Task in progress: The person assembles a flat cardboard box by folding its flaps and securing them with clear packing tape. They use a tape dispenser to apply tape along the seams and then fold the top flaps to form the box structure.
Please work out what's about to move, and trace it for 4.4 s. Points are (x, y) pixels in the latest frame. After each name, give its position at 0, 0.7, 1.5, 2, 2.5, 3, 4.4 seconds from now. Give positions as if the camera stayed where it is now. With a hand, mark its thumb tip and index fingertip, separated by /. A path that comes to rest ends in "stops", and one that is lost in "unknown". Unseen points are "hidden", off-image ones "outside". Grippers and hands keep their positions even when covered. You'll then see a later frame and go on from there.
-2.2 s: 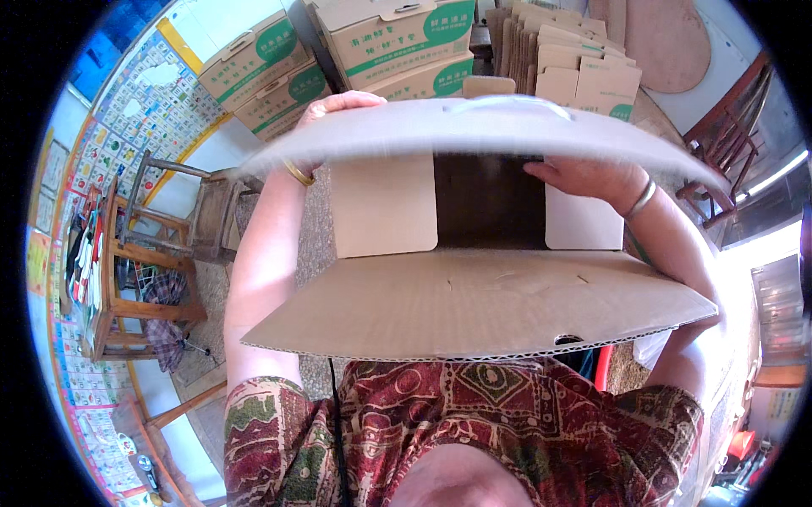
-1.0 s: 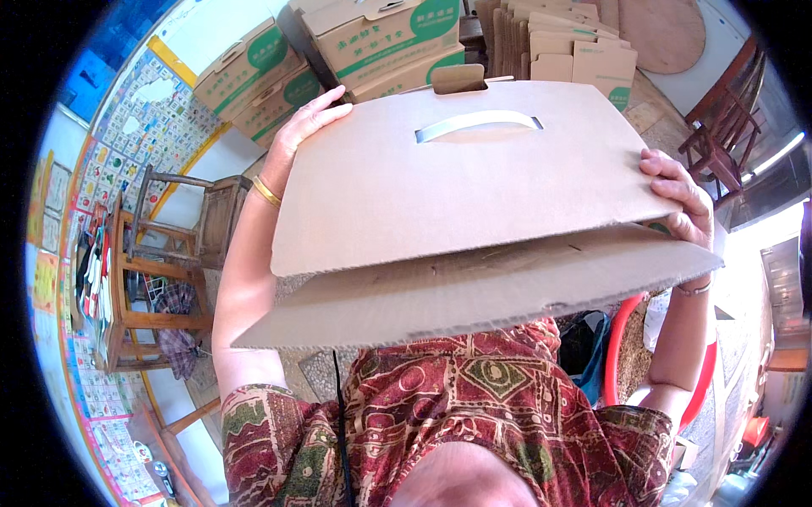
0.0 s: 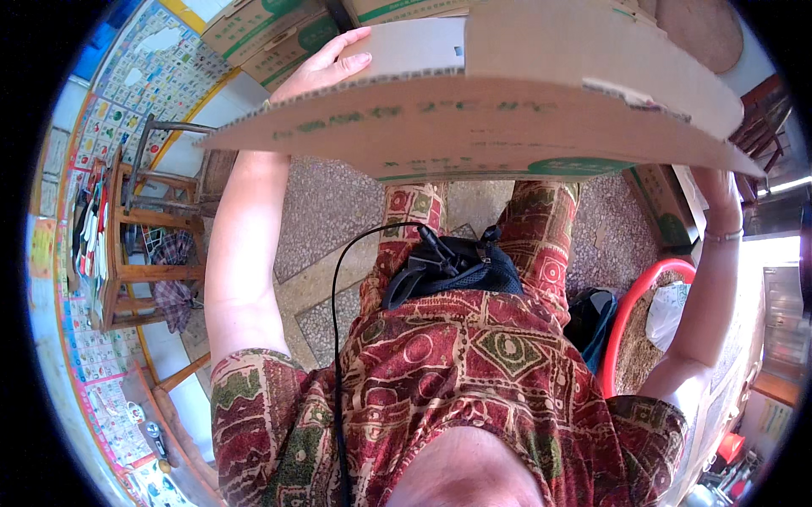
brown cardboard box with white handle: (488, 101) (493, 182) (476, 160) (488, 133) (495, 108) (508, 133) (473, 166)
left hand: (365, 57)/(370, 38) (367, 175)/(363, 66) (348, 154)/(384, 130) (343, 57)/(372, 11) (348, 43)/(377, 6) (362, 109)/(389, 86) (389, 190)/(396, 74)
right hand: (689, 148)/(687, 130) (661, 249)/(650, 147) (659, 242)/(638, 133) (646, 115)/(598, 32) (609, 53)/outside (543, 163)/(515, 73) (556, 172)/(513, 100)

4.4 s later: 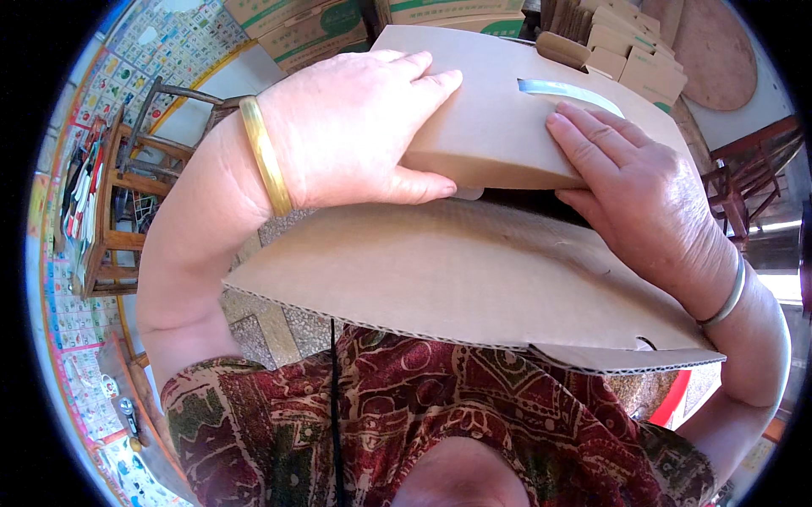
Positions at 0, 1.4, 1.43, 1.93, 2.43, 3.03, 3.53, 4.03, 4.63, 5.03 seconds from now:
brown cardboard box with white handle: (514, 171) (487, 189) (487, 189) (482, 178) (487, 182) (487, 186) (493, 178) (486, 176) (488, 180) (492, 194)
left hand: (427, 182)/(451, 70) (392, 179)/(404, 97) (393, 177)/(409, 95) (389, 164)/(426, 93) (410, 173)/(457, 105) (363, 169)/(383, 95) (370, 171)/(383, 118) (360, 173)/(364, 143) (363, 180)/(360, 139) (366, 194)/(371, 146)
right hand: (584, 189)/(561, 117) (554, 226)/(491, 188) (553, 227)/(490, 193) (558, 195)/(494, 173) (561, 214)/(493, 192) (545, 226)/(493, 204) (548, 211)/(495, 193) (545, 208)/(487, 192) (549, 212)/(507, 197) (549, 226)/(516, 211)

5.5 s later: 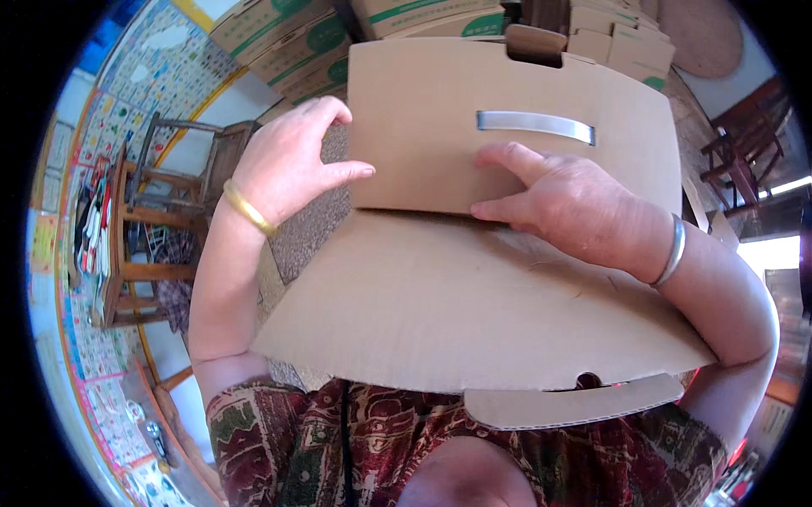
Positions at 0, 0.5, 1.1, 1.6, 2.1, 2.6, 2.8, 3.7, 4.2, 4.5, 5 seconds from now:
brown cardboard box with white handle: (507, 196) (534, 206) (538, 203) (527, 198) (527, 200) (534, 195) (550, 219) (518, 207) (527, 213) (524, 216) (509, 209)
left hand: (368, 177)/(352, 130) (452, 202)/(469, 145) (450, 188)/(464, 145) (447, 189)/(457, 145) (446, 197)/(446, 148) (445, 204)/(448, 157) (448, 215)/(458, 168) (430, 139)/(428, 75) unknown
right hand: (530, 218)/(496, 207) (647, 230)/(624, 175) (630, 212)/(631, 183) (615, 216)/(623, 204) (617, 213)/(614, 214) (653, 191)/(646, 178) (658, 226)/(665, 191) (627, 225)/(635, 188) (641, 229)/(624, 158) (617, 224)/(597, 160) (593, 216)/(552, 153)

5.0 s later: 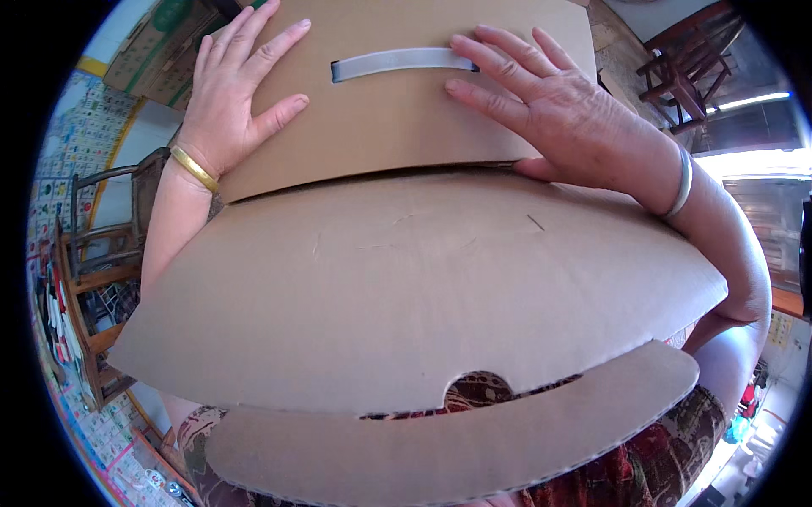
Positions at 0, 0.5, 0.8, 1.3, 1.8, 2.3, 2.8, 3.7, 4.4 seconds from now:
brown cardboard box with white handle: (412, 171) (410, 165) (403, 140) (411, 147) (427, 133) (434, 144) (424, 75) (421, 58) (418, 36)
left hand: (308, 101)/(310, 23) (304, 100)/(306, 22) (297, 100)/(295, 24) (319, 104)/(317, 25) (324, 101)/(299, 14) (330, 96)/(307, 9) (291, 83)/(271, 39) (128, 74)/(192, 4) (193, 69)/(292, 21)
right hand: (529, 155)/(454, 86) (515, 150)/(457, 82) (513, 148)/(451, 77) (515, 143)/(479, 95) (609, 112)/(596, 97) (649, 201)/(627, 130) (602, 108)/(632, 76) (610, 112)/(613, 87) (506, 138)/(498, 93)

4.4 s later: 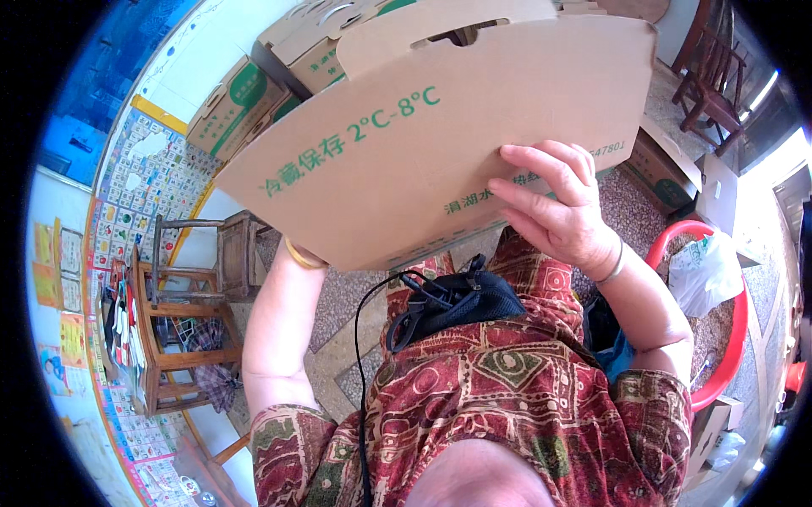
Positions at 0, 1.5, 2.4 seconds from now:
brown cardboard box with white handle: (450, 150) (418, 174) (453, 182)
left hand: (304, 169)/(367, 137) (348, 240)/(469, 172) (394, 274)/(405, 236)
right hand: (522, 212)/(505, 184) (532, 194)/(561, 143) (565, 212)/(571, 175)

